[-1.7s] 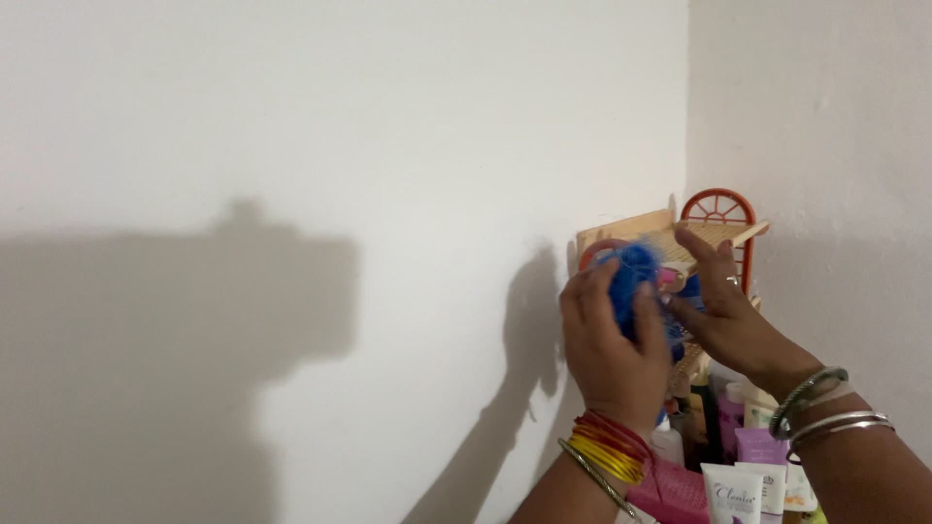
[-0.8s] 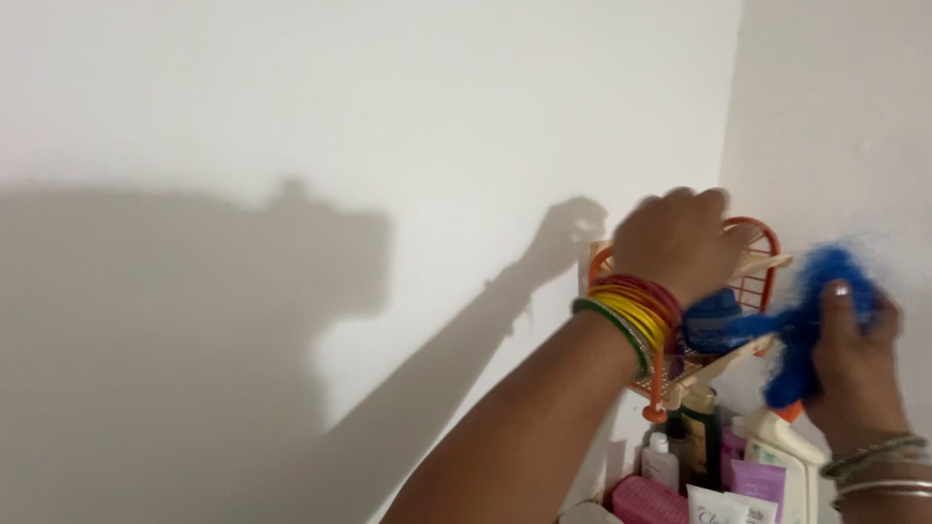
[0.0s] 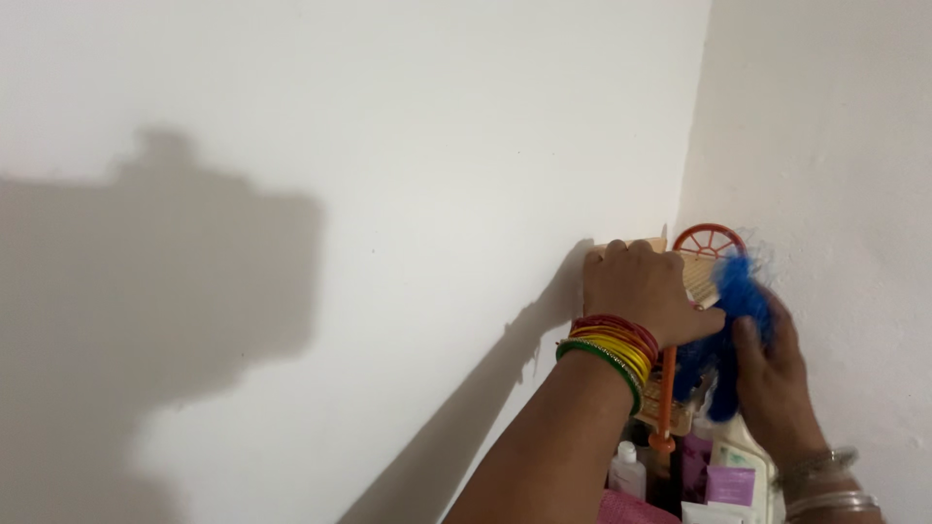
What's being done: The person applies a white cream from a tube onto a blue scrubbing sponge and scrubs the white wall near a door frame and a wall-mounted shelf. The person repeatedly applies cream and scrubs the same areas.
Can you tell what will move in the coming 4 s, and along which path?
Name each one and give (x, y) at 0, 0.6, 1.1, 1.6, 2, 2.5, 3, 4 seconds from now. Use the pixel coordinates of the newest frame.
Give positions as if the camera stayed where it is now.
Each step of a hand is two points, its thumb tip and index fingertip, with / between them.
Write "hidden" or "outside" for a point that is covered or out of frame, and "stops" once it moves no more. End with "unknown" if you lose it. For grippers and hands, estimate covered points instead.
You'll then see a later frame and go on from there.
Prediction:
blue scrubbing sponge: (735, 320) (735, 326) (733, 322) (741, 321) (749, 344) (733, 335) (735, 329) (771, 279)
left hand: (727, 328)/(659, 294) (716, 331)/(660, 305) (716, 332)/(661, 306) (720, 342)/(667, 309) (718, 340)/(672, 305) (716, 341)/(672, 291) (709, 338)/(663, 303) (714, 343)/(653, 315)
right hand: (744, 323)/(749, 294) (742, 332)/(751, 300) (738, 315)/(745, 292) (747, 316)/(759, 296) (745, 313)/(759, 300) (746, 322)/(757, 302) (745, 314)/(748, 295) (740, 269)/(749, 266)

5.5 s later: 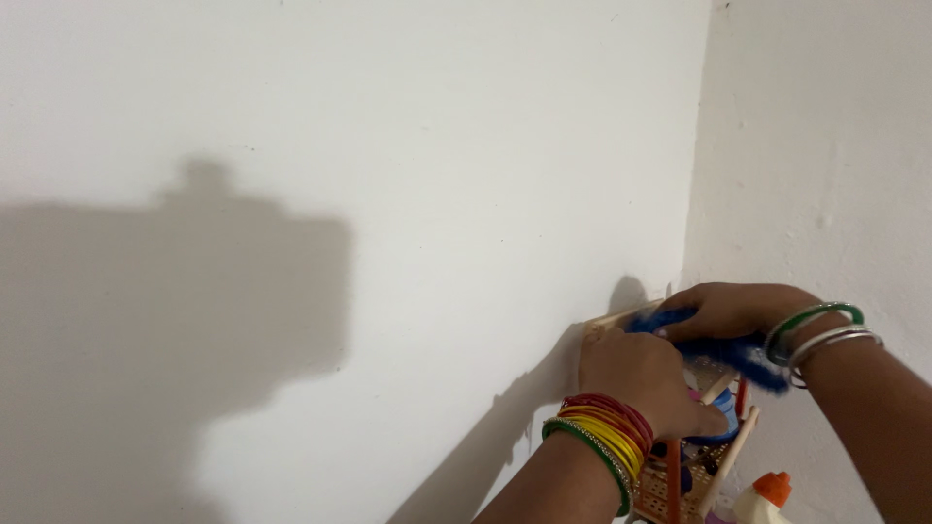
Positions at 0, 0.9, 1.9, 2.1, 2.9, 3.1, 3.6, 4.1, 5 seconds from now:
blue scrubbing sponge: (699, 338) (740, 327) (789, 277) (807, 286) (758, 377) (758, 387) (745, 460) (753, 421) (732, 431)
left hand: (726, 436)/(650, 408) (720, 430)/(653, 407) (728, 431)/(658, 404) (723, 435)/(658, 412) (715, 426)/(655, 404) (717, 426)/(653, 406) (720, 428)/(652, 407) (716, 423)/(656, 401) (729, 421)/(671, 379)
right hand: (664, 333)/(666, 321) (720, 327)/(715, 306) (713, 316)/(700, 297) (717, 326)/(710, 310) (756, 370)/(773, 347) (761, 372)/(764, 353) (755, 403)/(745, 393) (775, 356)/(736, 353) (758, 362)/(759, 369)

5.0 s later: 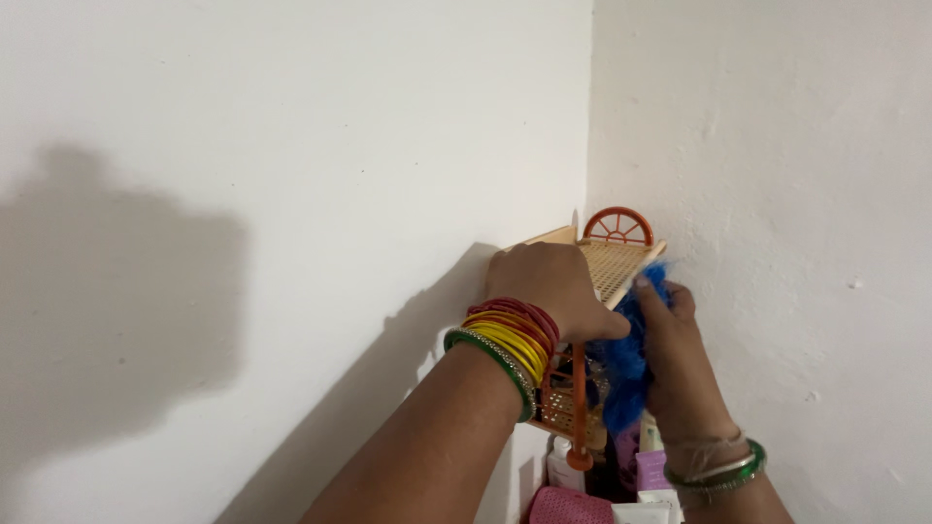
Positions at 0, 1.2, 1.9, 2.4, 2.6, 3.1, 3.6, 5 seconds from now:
blue scrubbing sponge: (629, 342) (655, 277) (643, 316) (646, 324) (639, 328) (716, 471) (635, 385) (694, 424)
left hand: (618, 334)/(567, 302) (618, 338)/(569, 299) (619, 337)/(569, 300) (617, 341)/(567, 305) (613, 343)/(565, 311) (640, 349)/(571, 287) (612, 405)/(608, 372) (621, 416)/(610, 427)
right hand: (648, 274)/(651, 280) (651, 231)/(636, 239) (639, 258)/(627, 271) (648, 284)/(658, 280) (646, 306)/(651, 284) (744, 406)/(741, 400) (633, 352)/(643, 346) (695, 384)/(676, 379)

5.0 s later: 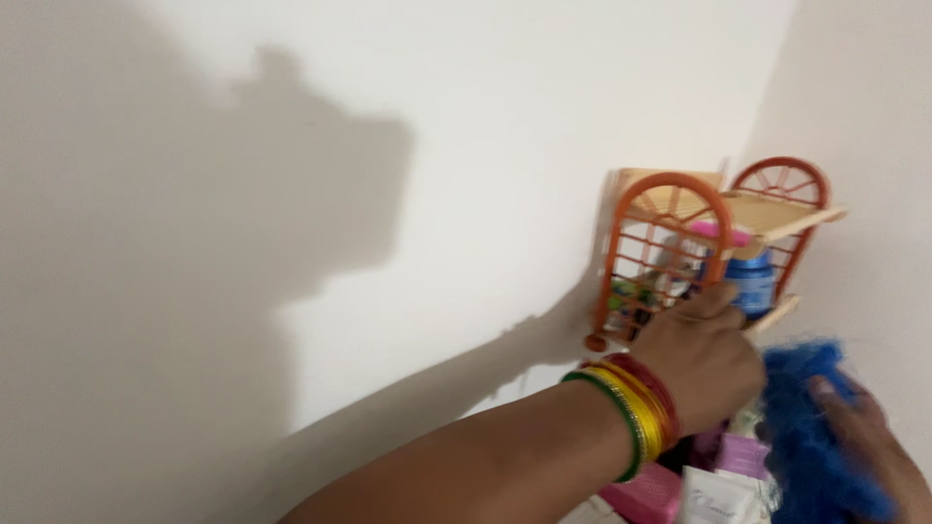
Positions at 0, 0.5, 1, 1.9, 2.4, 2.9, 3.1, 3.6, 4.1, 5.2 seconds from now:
blue scrubbing sponge: (805, 422) (797, 320) (788, 320) (813, 319) (804, 327) (776, 355) (783, 439) (759, 375) (758, 376) (752, 383)
left hand: (728, 373)/(710, 382) (733, 369)/(712, 377) (737, 376)/(730, 384) (734, 372)/(714, 387) (730, 376)/(712, 392) (725, 376)/(701, 390) (721, 374)/(702, 387) (728, 372)/(707, 377) stops
right hand: (822, 379)/(797, 371) (796, 301)/(816, 303) (757, 270)/(755, 281) (780, 321)/(790, 318) (771, 312)/(787, 318) (783, 325)/(754, 330) (781, 363)/(751, 361) (741, 385)/(776, 346) (738, 388)/(760, 355) (737, 382)/(770, 351)

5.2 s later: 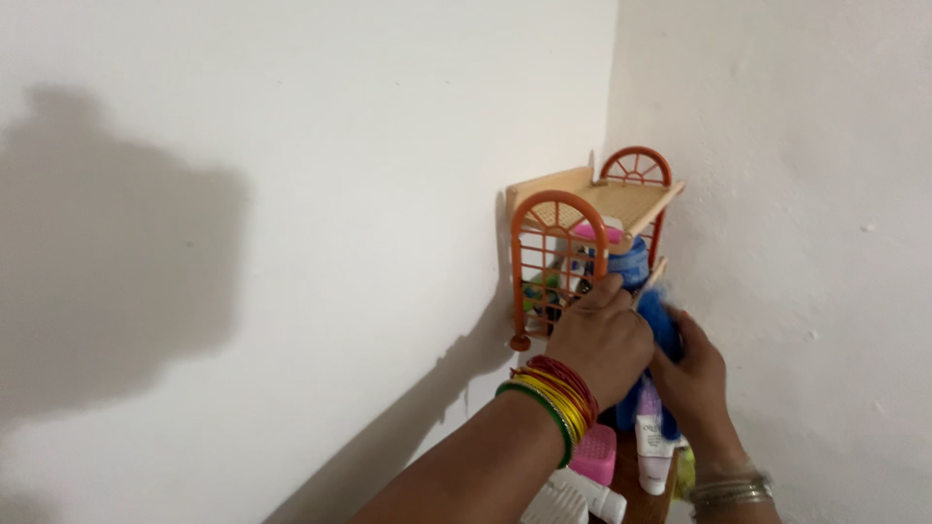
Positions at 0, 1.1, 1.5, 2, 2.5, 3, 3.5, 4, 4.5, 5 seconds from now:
blue scrubbing sponge: (655, 338) (643, 363) (660, 333) (672, 350) (698, 352) (514, 245) (569, 264) (602, 305) (558, 316) (556, 260)
left hand: (633, 339)/(622, 345) (627, 339)/(620, 347) (627, 340)/(619, 352) (632, 340)/(622, 353) (762, 475)/(701, 378) (562, 300)/(519, 245) (599, 323)/(579, 272) (615, 362)/(618, 308) (579, 361)/(550, 305) (566, 315)/(552, 259)
right hand: (645, 340)/(663, 307) (667, 310)/(624, 303) (658, 303)/(621, 297) (659, 305)/(624, 304) (719, 391)/(713, 342) (625, 324)/(643, 282) (604, 359)/(627, 304) (620, 348)/(628, 316) stops

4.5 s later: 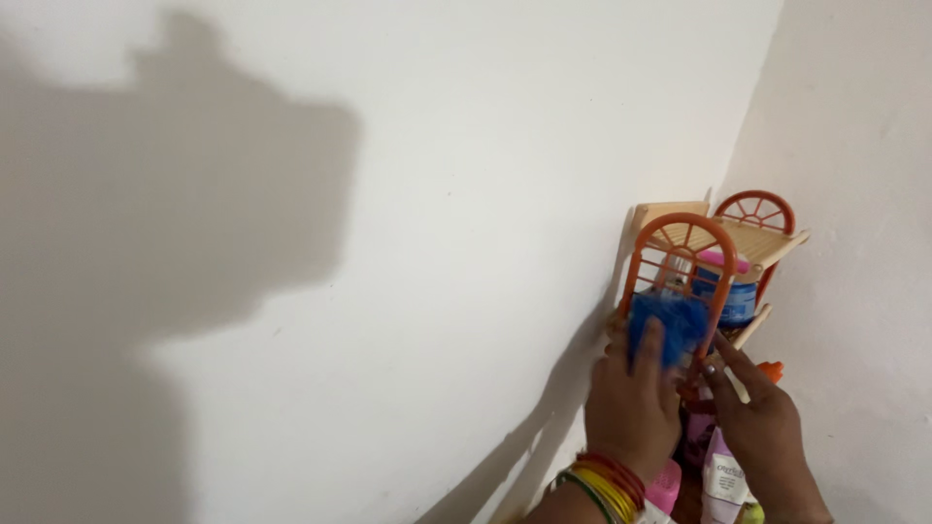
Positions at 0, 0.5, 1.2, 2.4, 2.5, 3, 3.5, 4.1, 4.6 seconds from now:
blue scrubbing sponge: (667, 326) (678, 274) (698, 347) (693, 258) (695, 334) (692, 356) (691, 336) (681, 240) (703, 321)
left hand: (681, 370)/(661, 314) (677, 326)/(673, 272) (672, 375)/(698, 340) (657, 319)/(695, 265) (653, 364)/(704, 322) (660, 389)/(703, 346) (641, 374)/(693, 330) (662, 315)/(694, 259) (685, 367)/(687, 306)

